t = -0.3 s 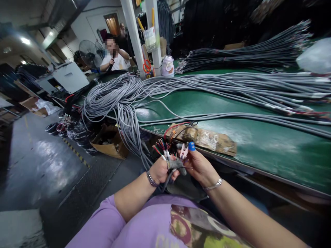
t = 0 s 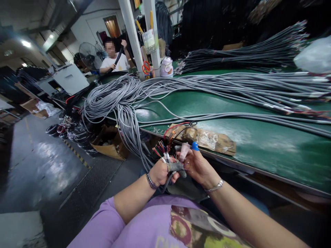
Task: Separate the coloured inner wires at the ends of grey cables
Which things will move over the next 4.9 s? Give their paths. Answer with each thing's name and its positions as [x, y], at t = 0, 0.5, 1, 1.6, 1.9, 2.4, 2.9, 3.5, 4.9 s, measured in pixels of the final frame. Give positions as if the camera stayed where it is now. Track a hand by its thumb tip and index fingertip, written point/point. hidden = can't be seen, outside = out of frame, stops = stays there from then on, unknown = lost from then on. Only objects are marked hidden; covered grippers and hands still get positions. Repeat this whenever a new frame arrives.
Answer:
bunch of grey cables with coloured wire ends: [167, 158] [164, 163] [166, 161] [163, 162] [164, 159] [165, 160] [166, 161] [163, 167] [172, 173]
left hand: [182, 164]/[181, 172] [181, 164]/[182, 172] [183, 163]/[182, 170] [180, 163]/[182, 171] [182, 161]/[182, 169] [182, 162]/[181, 169] [183, 163]/[182, 169] [180, 167]/[182, 174] [191, 178]/[184, 186]
right hand: [193, 142]/[180, 150] [187, 145]/[180, 150] [189, 143]/[181, 150] [186, 147]/[181, 153] [187, 146]/[182, 154] [187, 147]/[182, 149] [187, 146]/[181, 149] [187, 147]/[182, 151] [181, 168]/[182, 173]

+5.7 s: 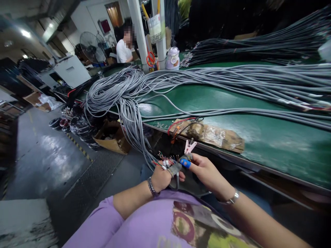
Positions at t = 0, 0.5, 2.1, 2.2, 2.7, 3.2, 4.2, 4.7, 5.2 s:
bunch of grey cables with coloured wire ends: [165, 164] [163, 158] [170, 157] [170, 158] [168, 158] [173, 160] [163, 160] [170, 170] [154, 164]
left hand: [182, 164]/[181, 172] [180, 159]/[183, 168] [188, 157]/[188, 166] [188, 159]/[188, 167] [182, 156]/[181, 159] [184, 159]/[184, 162] [178, 163]/[182, 161] [187, 183]/[187, 166] [169, 164]/[174, 159]
right hand: [181, 162]/[183, 166] [197, 150]/[190, 155] [193, 141]/[187, 149] [195, 140]/[188, 148] [193, 140]/[185, 145] [195, 137]/[185, 144] [197, 161]/[196, 162] [176, 169]/[175, 166] [178, 171]/[179, 175]

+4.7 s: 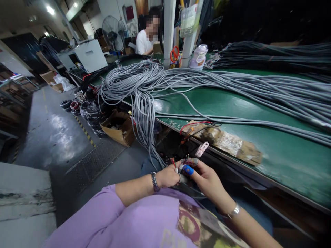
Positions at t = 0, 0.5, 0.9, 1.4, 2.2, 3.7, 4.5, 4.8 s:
bunch of grey cables with coloured wire ends: [176, 167] [162, 158] [171, 163] [175, 164] [170, 160] [186, 148] [189, 150] [188, 153]
left hand: [193, 183]/[195, 167] [178, 161]/[182, 159] [190, 169]/[186, 171] [195, 174]/[186, 176] [187, 164]/[182, 170] [190, 162]/[186, 164] [191, 162]/[189, 165] [190, 165]/[187, 167]
right hand: [185, 167]/[183, 165] [187, 170]/[186, 174] [184, 171]/[185, 175] [188, 166]/[188, 170] [194, 163]/[195, 171] [212, 144]/[201, 152] [214, 141]/[201, 149] [215, 142]/[200, 152]

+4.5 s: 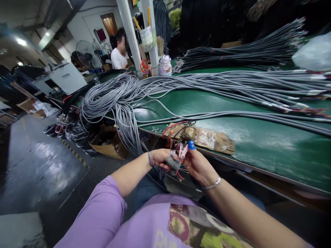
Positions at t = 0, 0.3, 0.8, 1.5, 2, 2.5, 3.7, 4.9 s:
bunch of grey cables with coloured wire ends: [173, 154] [173, 157] [165, 159] [168, 158] [163, 164] [164, 160] [165, 162] [164, 163]
right hand: [190, 141]/[182, 151] [191, 142]/[182, 154] [185, 145]/[179, 152] [188, 142]/[180, 151] [186, 147]/[181, 152] [186, 146]/[181, 151] [186, 143]/[180, 148] [186, 146]/[181, 150]

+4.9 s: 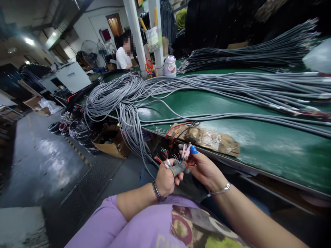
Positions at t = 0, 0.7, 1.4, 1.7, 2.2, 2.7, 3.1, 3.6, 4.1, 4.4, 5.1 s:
bunch of grey cables with coloured wire ends: [168, 163] [166, 169] [169, 166] [170, 166] [168, 171] [171, 167] [170, 170] [162, 168] [158, 165] [158, 164] [168, 161]
left hand: [185, 162]/[182, 170] [183, 167]/[181, 175] [184, 164]/[181, 170] [184, 165]/[182, 171] [185, 171]/[180, 176] [188, 172]/[185, 178] [189, 177]/[184, 185] [177, 168]/[178, 175] [172, 162]/[173, 169] [174, 162]/[172, 169] [186, 162]/[183, 168]
right hand: [190, 147]/[184, 151] [190, 147]/[185, 151] [194, 145]/[185, 153] [191, 142]/[185, 149] [184, 162]/[184, 166] [191, 164]/[188, 165] [182, 172]/[184, 176] [179, 166]/[183, 171] [179, 170]/[184, 176] [192, 161]/[189, 169] [191, 142]/[182, 149]

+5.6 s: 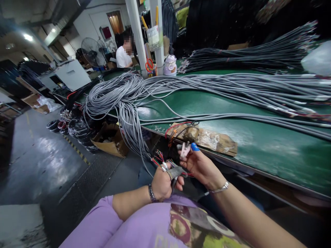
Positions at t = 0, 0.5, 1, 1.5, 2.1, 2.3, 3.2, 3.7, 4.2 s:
bunch of grey cables with coloured wire ends: [164, 166] [165, 162] [164, 165] [174, 174] [167, 167] [170, 173] [165, 169] [161, 167] [161, 159]
left hand: [182, 165]/[179, 172] [182, 161]/[180, 167] [181, 164]/[179, 170] [194, 186]/[186, 188] [183, 169]/[181, 176] [192, 185]/[188, 192] [181, 170]/[181, 179] [176, 165]/[177, 174] [179, 164]/[179, 173]
right hand: [192, 143]/[184, 149] [192, 143]/[181, 149] [195, 143]/[182, 150] [178, 173]/[183, 175] [182, 169]/[184, 173] [179, 162]/[181, 167] [177, 167]/[181, 172] [178, 166]/[182, 171] [191, 149]/[184, 155]

